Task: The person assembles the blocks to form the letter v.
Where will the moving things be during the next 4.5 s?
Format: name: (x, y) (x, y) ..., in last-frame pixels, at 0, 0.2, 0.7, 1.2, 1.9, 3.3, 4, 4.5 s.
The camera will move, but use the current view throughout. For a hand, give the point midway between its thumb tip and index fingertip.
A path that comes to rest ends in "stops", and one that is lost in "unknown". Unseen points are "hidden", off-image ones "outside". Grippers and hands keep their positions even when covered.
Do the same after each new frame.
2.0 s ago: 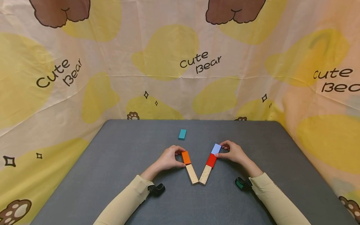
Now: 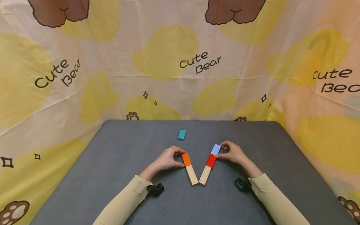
left hand: (183, 160) (183, 160) (183, 158) (182, 149) (178, 138) (180, 133) stops

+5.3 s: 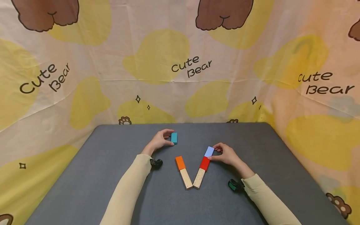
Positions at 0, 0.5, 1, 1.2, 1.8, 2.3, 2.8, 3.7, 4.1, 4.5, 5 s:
teal block: (174, 138) (174, 139) (174, 139) (174, 140) (174, 141) (175, 142) (175, 144) (176, 146) stops
left hand: (172, 138) (173, 139) (172, 140) (172, 140) (172, 142) (173, 143) (173, 145) (174, 148) (174, 149) unknown

